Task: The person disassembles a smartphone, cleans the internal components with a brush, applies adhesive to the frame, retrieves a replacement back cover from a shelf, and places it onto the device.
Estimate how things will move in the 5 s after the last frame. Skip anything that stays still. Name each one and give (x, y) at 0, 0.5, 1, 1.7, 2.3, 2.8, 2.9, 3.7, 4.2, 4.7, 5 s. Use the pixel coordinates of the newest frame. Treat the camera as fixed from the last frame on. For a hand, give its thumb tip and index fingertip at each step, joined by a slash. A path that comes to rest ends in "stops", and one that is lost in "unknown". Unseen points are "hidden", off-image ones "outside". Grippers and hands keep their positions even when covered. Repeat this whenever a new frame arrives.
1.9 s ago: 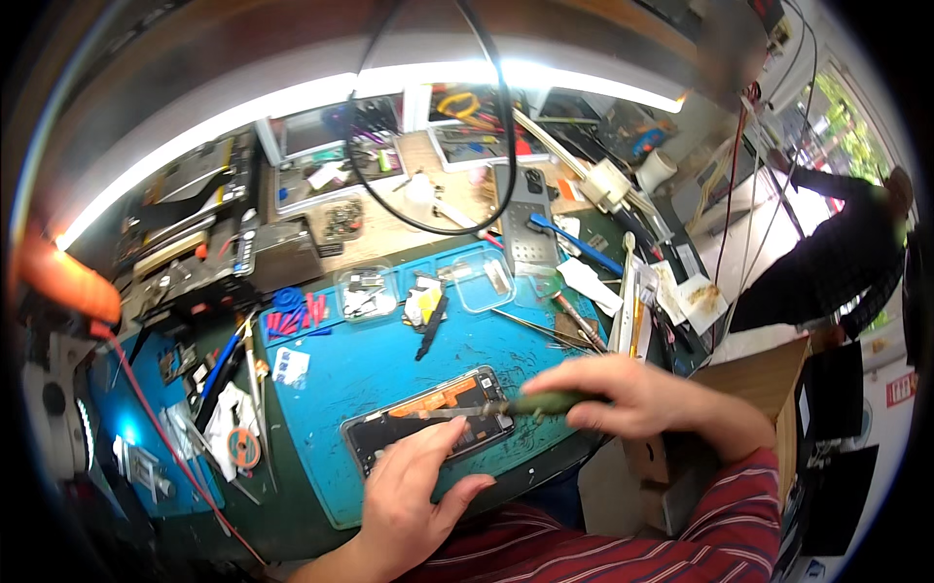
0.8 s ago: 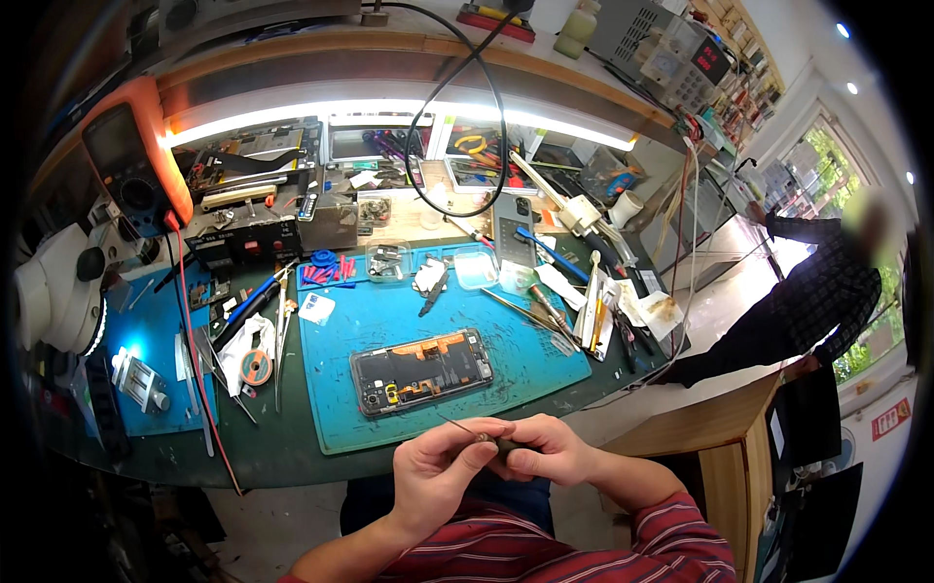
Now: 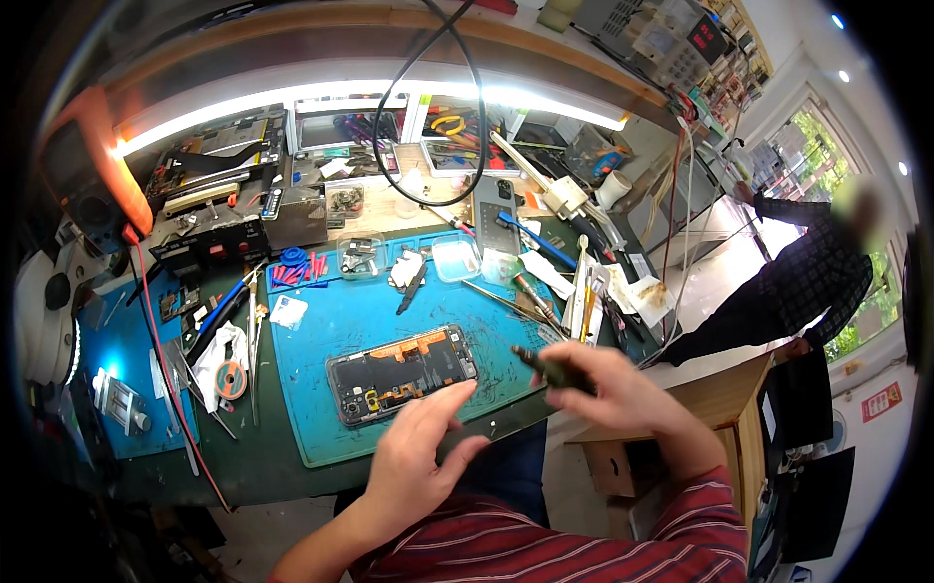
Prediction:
green rotary tool: (560, 373) (543, 316) (538, 313) (523, 313) (514, 318) (502, 321) (516, 319) (486, 327) (469, 330) (457, 335) (452, 337)
left hand: (479, 442)/(468, 384) (442, 419)/(436, 372) unknown
right hand: (552, 404)/(531, 362) (571, 324)/(525, 300) (575, 313)/(522, 300) (562, 314)/(510, 301) (556, 321)/(502, 308) (545, 324)/(489, 311) (555, 321)/(501, 308) (528, 329)/(473, 318) (512, 333)/(458, 322) (502, 337)/(445, 325) (499, 341)/(439, 327)

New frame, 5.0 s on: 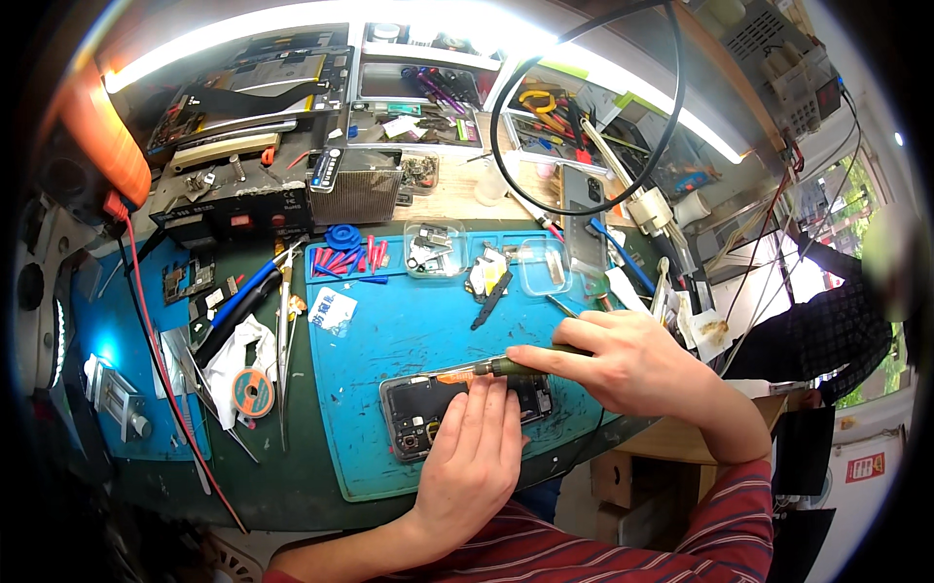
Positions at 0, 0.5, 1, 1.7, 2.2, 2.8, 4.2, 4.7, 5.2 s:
green rotary tool: (531, 363) (527, 362) (521, 364) (508, 363) (508, 362) (601, 496) (617, 355) stops
left hand: (514, 443)/(504, 398) (516, 443)/(506, 398) (515, 442)/(508, 396) (516, 442)/(506, 397) (514, 440)/(509, 397) (479, 500)/(491, 508) (508, 450)/(495, 391) (506, 444)/(493, 391) unknown
right hand: (579, 372)/(521, 353) (578, 371)/(516, 352) (574, 372)/(512, 352) (556, 374)/(493, 354) (558, 371)/(500, 349) (615, 508)/(589, 485) (637, 365)/(617, 345) (631, 368)/(612, 349) (632, 371)/(612, 352)

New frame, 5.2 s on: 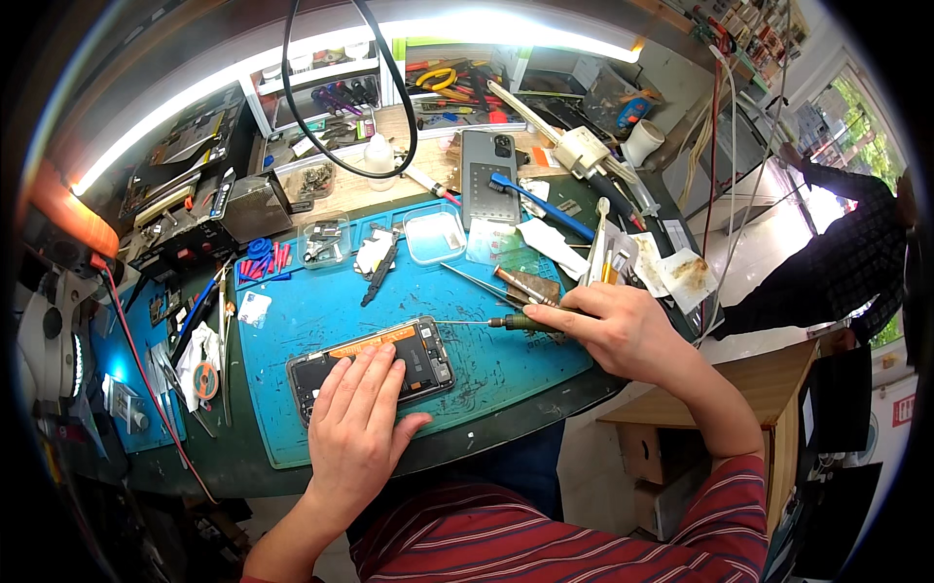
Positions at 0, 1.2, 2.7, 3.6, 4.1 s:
green rotary tool: (543, 322) (539, 327) (542, 333) (549, 342) (548, 342)
right hand: (573, 331)/(533, 311) (577, 336)/(530, 313) (574, 342)/(535, 319) (581, 350)/(541, 329) (581, 350)/(541, 328)

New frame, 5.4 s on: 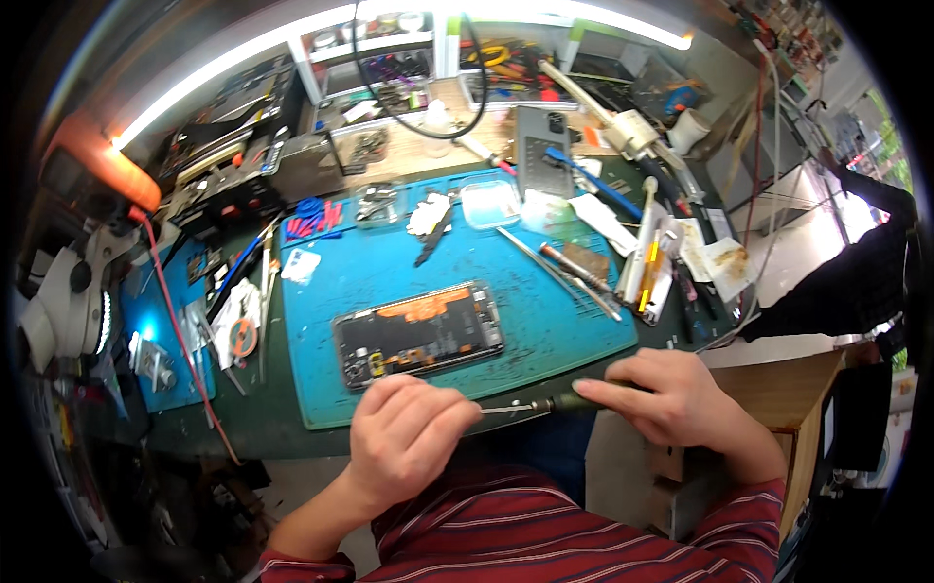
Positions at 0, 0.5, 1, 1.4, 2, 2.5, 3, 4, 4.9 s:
green rotary tool: (591, 399) (587, 427) (475, 391) (479, 405) (525, 394) (604, 373) (594, 353) (647, 325) (137, 419)
left hand: (456, 415)/(466, 412) (387, 492)/(374, 497) (333, 461)/(320, 449) (327, 414)/(314, 370) (327, 405)/(320, 359) (367, 419)/(380, 392) (367, 407)/(364, 367) (384, 425)/(388, 400) (153, 426)/(137, 409)
right hand: (625, 407)/(577, 389) (601, 458)/(564, 414) (521, 420)/(453, 383) (516, 436)/(449, 400) (562, 423)/(499, 388) (633, 391)/(585, 362) (633, 364)/(578, 342) (671, 355)/(633, 315) (568, 421)/(562, 390)

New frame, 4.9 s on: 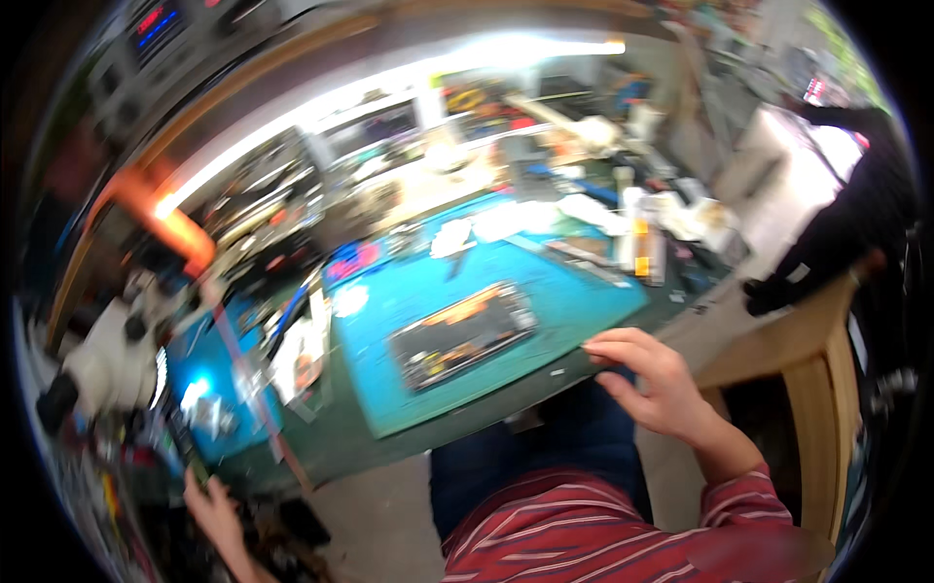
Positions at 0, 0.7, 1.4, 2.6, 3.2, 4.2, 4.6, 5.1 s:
green rotary tool: (196, 466) (188, 431) (189, 429) (189, 429) (189, 429) (189, 429) (189, 429) hidden
blue cleaning brush: (595, 194) (577, 186) (629, 194) (428, 516) (428, 513) (445, 495) (394, 520) (433, 324)
spray can with red straw: hidden hidden (129, 450) (327, 578) (322, 576) (120, 466) (135, 472) hidden
left hand: (209, 479)/(190, 465) (193, 442)/(174, 423) (140, 467)/(116, 479) (346, 568)/(335, 576) (340, 568)/(328, 574) (118, 455)/(104, 469) (164, 510)/(140, 514) (488, 422)/(438, 355)
right hand: (604, 381)/(592, 351) (595, 200)/(599, 182) (631, 181)/(616, 183) (433, 517)/(412, 510) (434, 516)/(411, 509) (491, 509)/(458, 490) (459, 513)/(417, 501) (492, 320)/(454, 308)

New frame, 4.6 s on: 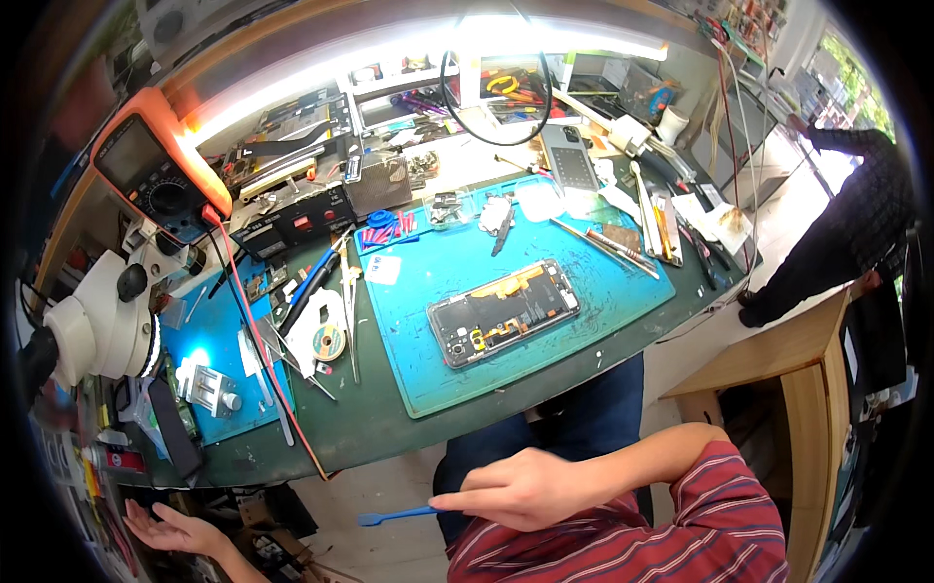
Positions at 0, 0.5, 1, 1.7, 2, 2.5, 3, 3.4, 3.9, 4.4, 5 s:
blue cleaning brush: (423, 512) (479, 295) (484, 288) (508, 277) (587, 250) (586, 264) (615, 250) (609, 271) (598, 266) (601, 264) (610, 275)
left hand: (149, 503)/(123, 508) (529, 401)/(480, 329) (538, 387)/(479, 326) (536, 379)/(475, 324) (533, 383)/(471, 326) (535, 383)/(470, 324) (548, 369)/(483, 315) (551, 363)/(489, 315) (552, 357)/(492, 309) stops
right hand: (493, 500)/(451, 489) (542, 294)/(503, 279) (548, 289)/(512, 276) (575, 280)/(534, 265) (622, 265)/(587, 251) (637, 275)/(606, 256) (649, 269)/(624, 251) (643, 281)/(620, 266) (638, 279)/(615, 261) (640, 285)/(619, 263) (643, 292)/(624, 275)

